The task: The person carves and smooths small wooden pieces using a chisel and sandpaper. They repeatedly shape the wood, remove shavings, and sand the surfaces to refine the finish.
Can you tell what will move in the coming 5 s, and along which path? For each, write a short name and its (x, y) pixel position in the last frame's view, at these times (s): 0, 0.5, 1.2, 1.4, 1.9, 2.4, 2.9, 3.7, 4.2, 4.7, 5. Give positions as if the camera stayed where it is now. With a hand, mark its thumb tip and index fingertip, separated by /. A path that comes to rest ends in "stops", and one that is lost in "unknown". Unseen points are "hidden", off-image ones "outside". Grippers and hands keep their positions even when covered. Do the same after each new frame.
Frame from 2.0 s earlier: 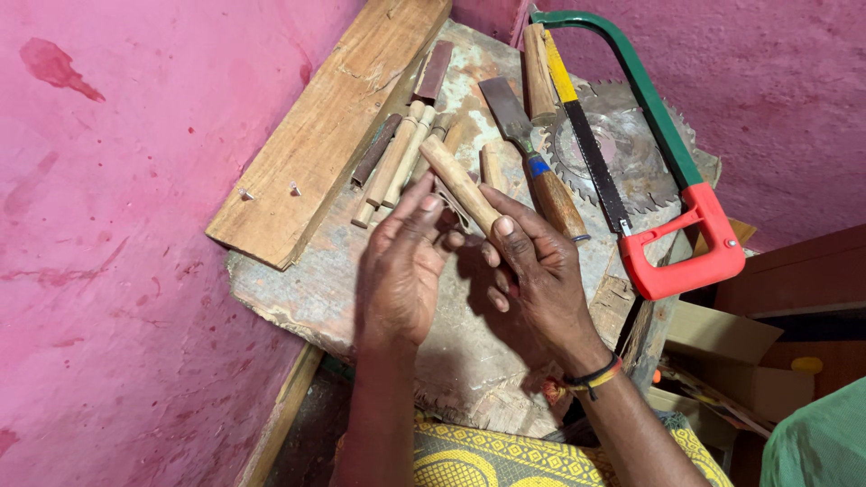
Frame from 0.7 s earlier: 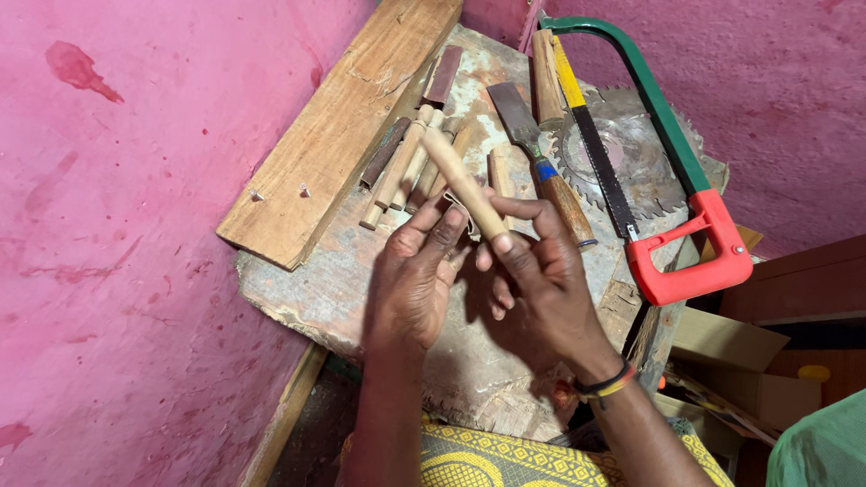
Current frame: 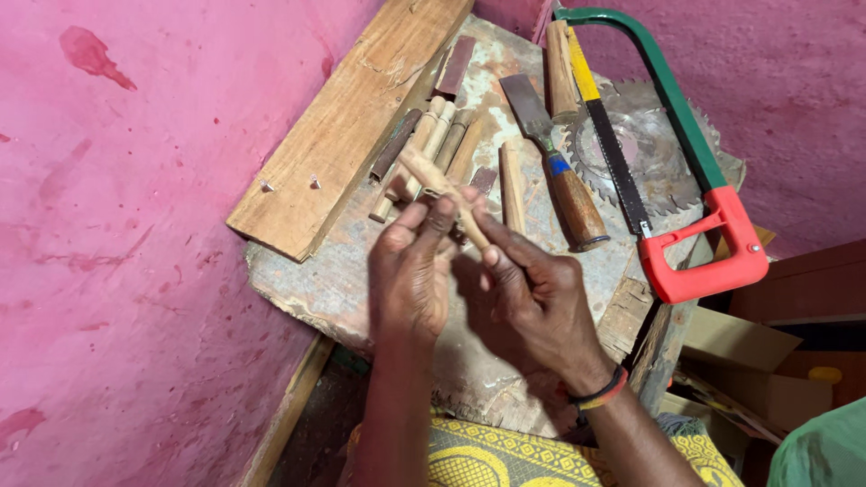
light wooden dowel: (451, 204) (445, 217) (458, 211) (459, 219) (459, 214) (447, 208) (448, 200) (436, 216) (449, 192) (451, 204) (455, 192)
folded brown sandpaper piece: (441, 207) (422, 210) (438, 212) (426, 209) (432, 206) (428, 205) (425, 208) (407, 199) (447, 210) (442, 213) (458, 212)
left hand: (441, 203)/(456, 192) (423, 198)/(438, 189) (449, 203)/(455, 195) (428, 195)/(439, 186) (434, 200)/(449, 192) (426, 200)/(429, 183) (386, 200)/(413, 179) (394, 195)/(403, 193) (442, 198)/(456, 195) (437, 203)/(451, 197) (459, 214)/(461, 207)
right hand: (488, 256)/(477, 214) (490, 253)/(475, 215) (508, 242)/(487, 211) (501, 251)/(479, 221) (512, 238)/(483, 214) (489, 250)/(476, 212) (497, 243)/(481, 211) (479, 264)/(463, 228) (491, 247)/(481, 211) (491, 254)/(474, 221) (492, 251)/(479, 218)

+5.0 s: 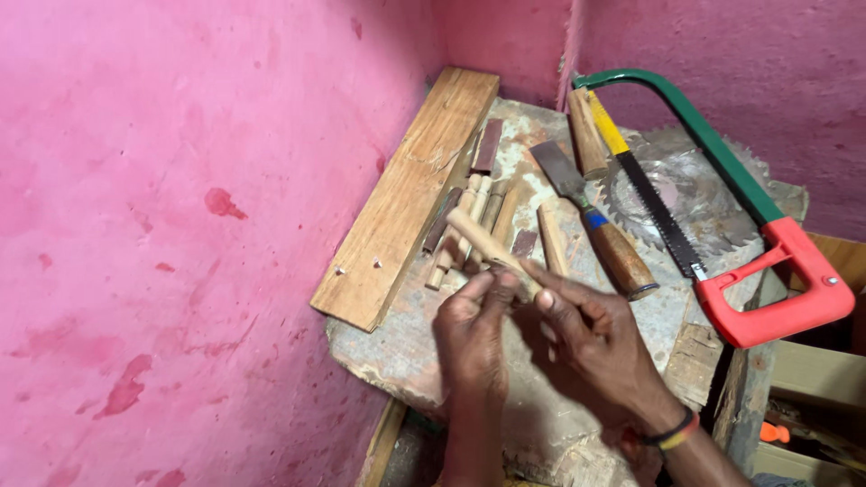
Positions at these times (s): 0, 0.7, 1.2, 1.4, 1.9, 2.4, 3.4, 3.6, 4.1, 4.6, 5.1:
light wooden dowel: (498, 257) (499, 264) (492, 294) (494, 263) (488, 296) (495, 267) (488, 293) (497, 259) (496, 294) (490, 295) (494, 260)
folded brown sandpaper piece: (503, 275) (500, 277) (459, 280) (495, 278) (450, 274) (487, 277) (456, 272) (511, 282) (461, 279) (456, 280) (510, 284)
left hand: (504, 277)/(506, 269) (496, 277)/(499, 271) (461, 276)/(466, 270) (488, 277)/(496, 279) (449, 272)/(456, 266) (487, 277)/(497, 279) (456, 272)/(460, 271) (505, 281)/(505, 282) (461, 270)/(469, 271) (461, 275)/(469, 273) (502, 280)/(511, 282)
right hand: (539, 309)/(524, 277) (545, 306)/(521, 281) (539, 315)/(511, 290) (542, 302)/(516, 279) (527, 326)/(500, 300) (544, 305)/(516, 284) (533, 318)/(504, 291) (541, 292)/(516, 270) (537, 322)/(510, 294) (524, 324)/(507, 289) (535, 304)/(515, 271)

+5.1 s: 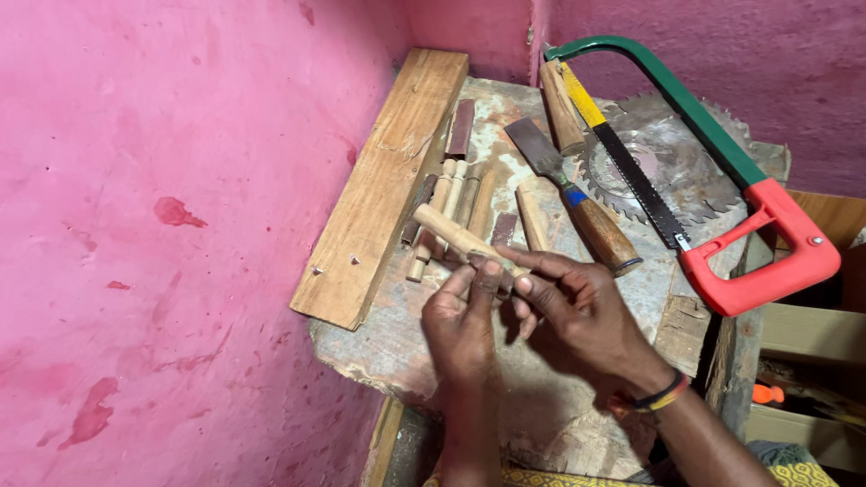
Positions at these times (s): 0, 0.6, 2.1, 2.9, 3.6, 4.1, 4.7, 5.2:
light wooden dowel: (472, 248) (466, 279) (471, 277) (474, 272) (467, 282) (474, 256) (470, 283) (473, 267)
folded brown sandpaper piece: (491, 271) (431, 266) (441, 264) (449, 268) (425, 268) (475, 269) (432, 268) (455, 273)
left hand: (483, 267)/(493, 268) (429, 264)/(439, 254) (443, 261)/(457, 256) (454, 260)/(467, 261) (429, 266)/(442, 260) (471, 263)/(476, 261) (427, 261)/(442, 261) (455, 263)/(467, 264)
right hand: (516, 289)/(495, 257) (520, 306)/(493, 280) (531, 297)/(499, 276) (537, 293)/(503, 275) (525, 291)/(489, 278) (525, 282)/(494, 259) (524, 305)/(492, 280) (529, 289)/(499, 273)

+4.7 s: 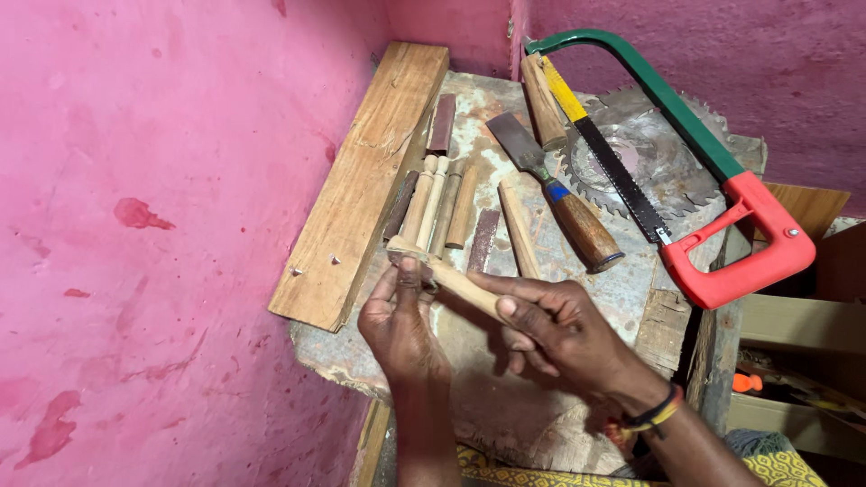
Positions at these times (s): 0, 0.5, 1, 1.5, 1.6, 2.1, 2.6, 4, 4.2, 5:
light wooden dowel: (452, 281) (456, 264) (466, 242) (482, 236) (476, 242) (476, 243) (473, 246) (452, 249) (451, 247) (283, 416)
folded brown sandpaper piece: (414, 266) (437, 271) (486, 265) (491, 257) (472, 261) (471, 270) (463, 276) (445, 277) (447, 275) hidden
left hand: (408, 259)/(424, 259) (437, 262)/(450, 261) (479, 267)/(470, 270) (494, 264)/(499, 266) (465, 259)/(476, 246) (458, 255)/(461, 232) (457, 251)/(464, 241) (439, 243)/(442, 246) (440, 242)/(443, 249) outside
right hand: (507, 302)/(475, 278) (512, 286)/(482, 271) (519, 265)/(489, 243) (539, 251)/(501, 235) (540, 259)/(501, 241) (539, 258)/(499, 237) (535, 261)/(491, 247) unknown

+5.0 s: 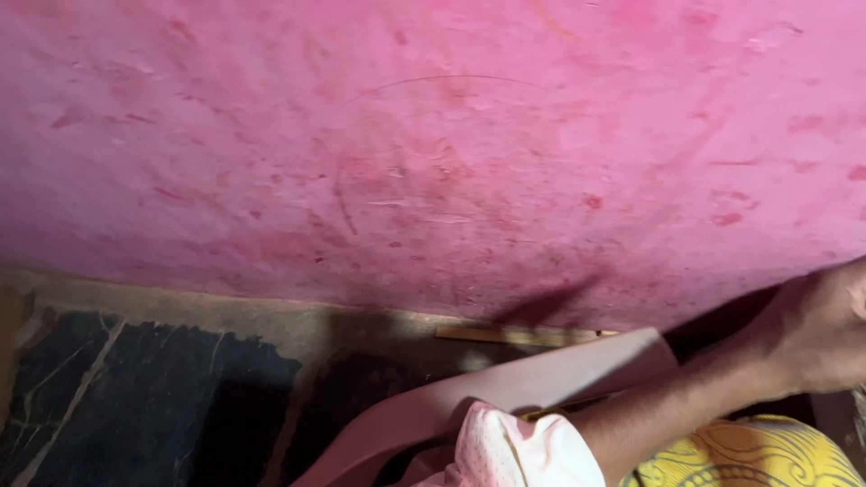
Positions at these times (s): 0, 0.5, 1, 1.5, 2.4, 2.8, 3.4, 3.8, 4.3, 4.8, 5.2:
right hand: (683, 241)/(679, 218) (846, 290)/outside outside outside outside outside outside outside outside outside outside

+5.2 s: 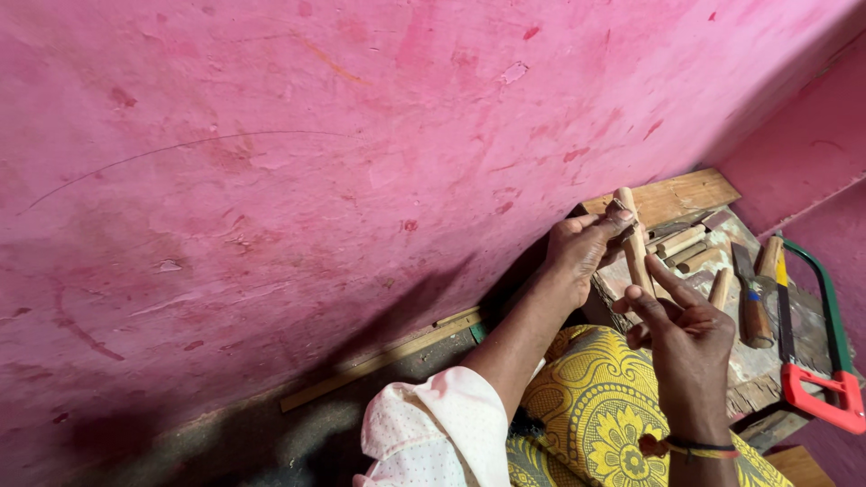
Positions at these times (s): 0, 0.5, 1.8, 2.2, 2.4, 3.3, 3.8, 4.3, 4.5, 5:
light wooden dowel: (635, 245) (673, 232) (662, 238) (633, 244) (669, 236) (638, 245) (651, 241) (670, 246) (653, 252) (645, 244)
folded brown sandpaper piece: (621, 218) (668, 253) (658, 244) (622, 221) (663, 251) (623, 221) (641, 242) (662, 267) (643, 245) (639, 234)
left hand: (632, 211)/(634, 219) (683, 257)/(677, 265) (671, 247)/(662, 259) (638, 216)/(639, 222) (679, 255)/(671, 258) (642, 216)/(641, 225) (661, 244)/(657, 255) (675, 261)/(661, 272) (664, 245)/(646, 260) (661, 229)/(654, 245)
right hand: (634, 292)/(646, 262) (661, 285)/(680, 253) (656, 289)/(665, 255) (642, 295)/(648, 261) (662, 291)/(668, 259) (647, 294)/(654, 263) (658, 291)/(667, 260) (662, 293)/(673, 264) (656, 299)/(667, 269) (652, 293)/(662, 262)

